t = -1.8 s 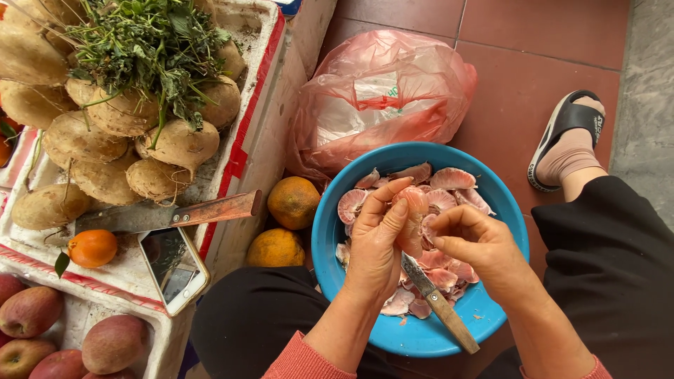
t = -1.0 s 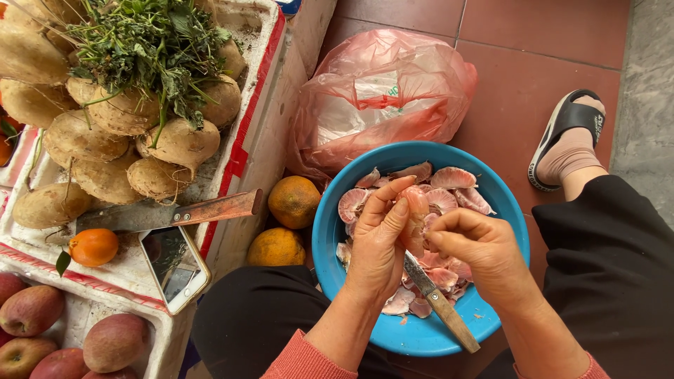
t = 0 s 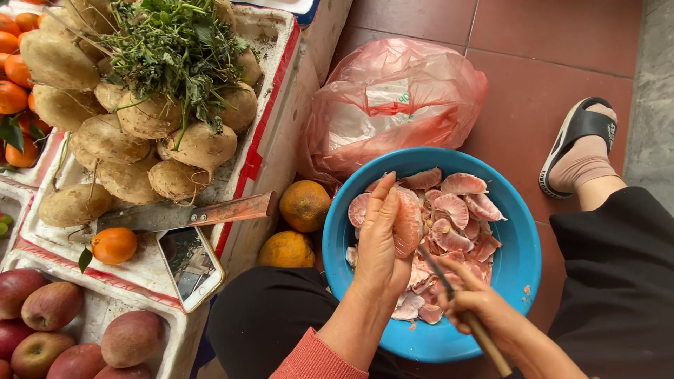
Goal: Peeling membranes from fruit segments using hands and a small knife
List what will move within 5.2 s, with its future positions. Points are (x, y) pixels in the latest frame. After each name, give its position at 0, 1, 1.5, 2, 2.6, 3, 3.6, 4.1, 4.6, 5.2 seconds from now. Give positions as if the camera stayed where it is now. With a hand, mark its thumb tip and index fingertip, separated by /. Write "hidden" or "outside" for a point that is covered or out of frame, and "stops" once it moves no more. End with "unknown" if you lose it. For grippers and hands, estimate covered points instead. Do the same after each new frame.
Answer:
small wooden-handled knife: (461, 307) (457, 295) (426, 272) (453, 259) (455, 285) (430, 265) (474, 265) (481, 283) (451, 278) (479, 249)
pink pomelo segment: (406, 221) (397, 219) (400, 219) (408, 221) (398, 217) (407, 217) (417, 231) (403, 228) (405, 221) (411, 232)
left hand: (393, 197)/(393, 176) (373, 197)/(397, 218) (377, 198)/(393, 208) (387, 195)/(399, 204) (380, 191)/(397, 195) (388, 199)/(401, 200) (406, 198)/(418, 193) (387, 197)/(408, 193) (390, 200)/(410, 195) (399, 202)/(415, 198)
right hand: (456, 306)/(433, 259) (440, 315)/(445, 258) (410, 290)/(406, 236) (455, 249)/(433, 226) (433, 304)/(435, 243) (411, 280)/(409, 230) (480, 239)/(443, 241) (485, 316)/(471, 233) (423, 289)/(428, 227) (484, 249)/(464, 214)

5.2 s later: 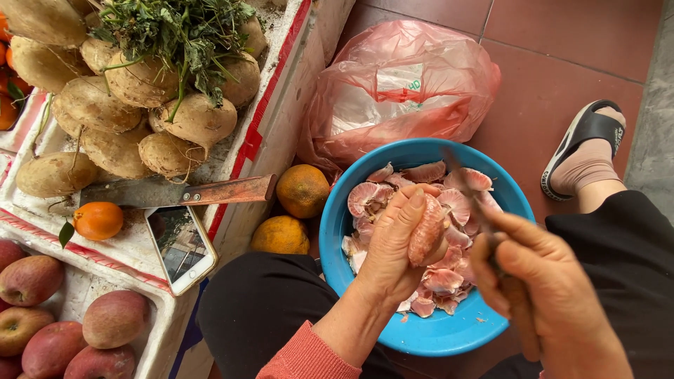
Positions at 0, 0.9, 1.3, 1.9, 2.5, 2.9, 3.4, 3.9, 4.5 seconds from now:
small wooden-handled knife: (497, 251) (478, 288) (475, 285) (463, 280) (491, 266) (538, 270) (536, 277) (487, 262) (480, 251)
pink pomelo segment: (427, 228) (425, 233) (433, 235) (425, 234) (439, 248) (441, 255) (439, 255) (442, 256) (432, 242)
left hand: (417, 195)/(434, 193) (417, 205)/(435, 193) (421, 207)/(442, 196) (410, 205)/(427, 194) (436, 218)/(451, 212) (445, 222)/(468, 221) (443, 223)/(464, 220) (446, 218)/(461, 213) (428, 208)/(446, 210)
right hand: (504, 251)/(485, 212) (451, 305)/(462, 232) (462, 306)/(456, 228) (445, 296)/(449, 223) (495, 290)/(461, 235) (547, 261)/(499, 225) (554, 279)/(500, 209) (476, 283)/(467, 230) (462, 250)/(461, 222)

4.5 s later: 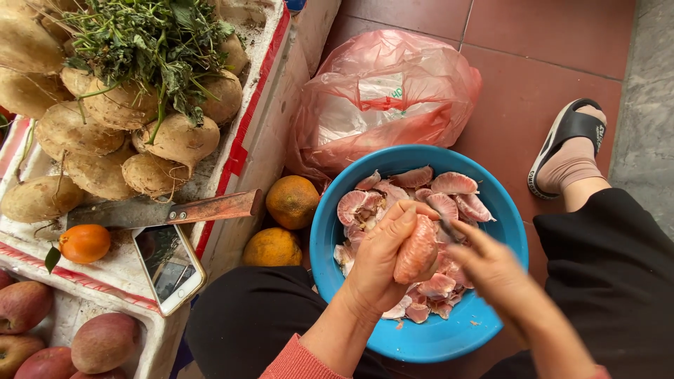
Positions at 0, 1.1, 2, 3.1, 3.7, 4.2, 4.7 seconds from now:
small wooden-handled knife: (469, 253) (420, 310) stops
pink pomelo segment: (416, 248) (414, 222) (415, 227) outside hidden hidden hidden
left hand: (410, 214)/(428, 216) (393, 202)/(414, 199) (386, 208)/(413, 198) (334, 197)/(354, 195) (342, 193)/(354, 188) (359, 199)/(369, 195) (366, 207)/(375, 204)
right hand: (451, 252)/(449, 223) (423, 247)/(421, 216) (419, 256)/(426, 212) outside outside outside outside

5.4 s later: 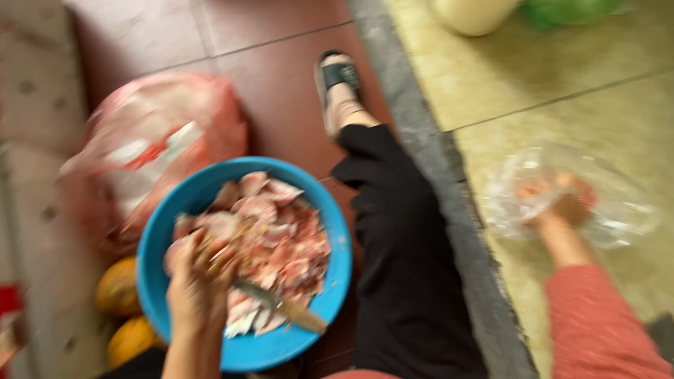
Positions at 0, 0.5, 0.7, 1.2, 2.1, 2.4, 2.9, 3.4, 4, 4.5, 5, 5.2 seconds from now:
small wooden-handled knife: (279, 304) (279, 304) (287, 309) (289, 300) (292, 283) (309, 289) (270, 302) (260, 298) (240, 283) (249, 282) (233, 285) (232, 279)
pink pomelo segment: (253, 183) (253, 183) (253, 183) (257, 181) (191, 271) (199, 272) (179, 265) (181, 261) (193, 259) stops
left hand: (188, 246)/(201, 233) (216, 227)/(209, 216) (247, 206)/(241, 193) (259, 180)/(252, 177) (184, 281)/(193, 234) (186, 257)/(198, 237) (161, 249)/(176, 249) (165, 247)/(181, 250) (178, 246)/(195, 244) (179, 246)/(195, 241) (180, 248)/(190, 242) (182, 249)/(190, 245)
right hand: (550, 187)/(571, 178) (389, 231)/(382, 200) (294, 312)/(277, 266) (295, 312)/(277, 287) (282, 263)/(262, 247) (298, 287)/(287, 256) (271, 327)/(252, 271) (252, 323)/(238, 276) (229, 309)/(213, 269) (242, 296)/(225, 256) (226, 311)/(207, 262) (230, 297)/(208, 256)

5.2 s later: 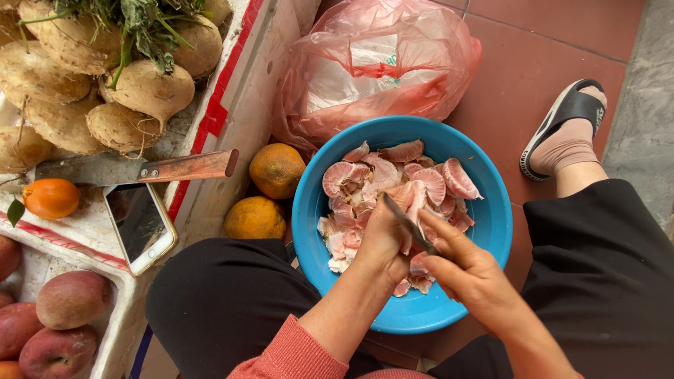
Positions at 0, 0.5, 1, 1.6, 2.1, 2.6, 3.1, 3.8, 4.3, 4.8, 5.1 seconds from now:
small wooden-handled knife: (434, 251) (450, 270) (441, 265) (433, 255) (492, 238) (462, 273) (451, 237) (487, 239) (481, 240) (465, 239) (421, 296)
pink pomelo segment: (414, 211) (411, 207) (416, 209) (424, 210) (427, 222) (417, 209) (421, 222) (423, 225) (441, 210) (427, 200) (401, 199)
left hand: (405, 191)/(406, 191) (399, 186)/(405, 187) (403, 184)/(410, 187) (418, 193)/(421, 194) (425, 194)/(427, 198) (409, 187)/(415, 183) (418, 194)/(423, 195) (419, 194)/(442, 206) (431, 200)/(450, 201) (420, 195)/(426, 182) (371, 170)/(403, 167)
right hand: (431, 267)/(425, 214) (437, 288)/(442, 229) (430, 284)/(435, 222) (425, 276)/(423, 228) (492, 227)/(475, 197) (450, 292)/(458, 230) (451, 254)/(441, 211) (495, 219)/(470, 180) (485, 223)/(464, 197) (468, 207)/(448, 200) (399, 262)/(412, 246)

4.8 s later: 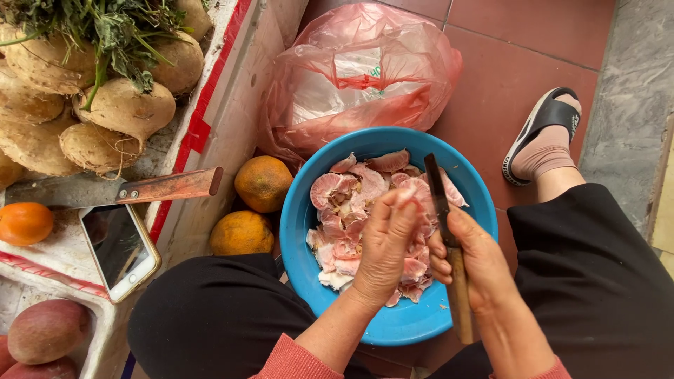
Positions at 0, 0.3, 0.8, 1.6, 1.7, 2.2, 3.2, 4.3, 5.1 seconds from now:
small wooden-handled knife: (452, 247) (411, 304) (387, 300) stops
pink pomelo segment: (413, 211) (387, 210) (394, 209) (387, 205) (386, 205) (389, 214) (411, 233) (431, 229) (434, 228)
left hand: (406, 206)/(411, 192) (356, 182)/(388, 178) (387, 194)/(386, 180) (410, 202)/(382, 178) (403, 201)/(377, 179) (367, 190)/(374, 178) (405, 199)/(412, 215) (437, 220)/(426, 198) (425, 224)/(438, 201)
right hand: (454, 215)/(434, 208) (388, 270)/(401, 253) (396, 229)/(399, 218) (400, 234)/(403, 229) (400, 236)/(402, 230) (408, 238)/(412, 224) (447, 182)/(451, 176) (450, 219)/(460, 189) (463, 217)/(458, 209)

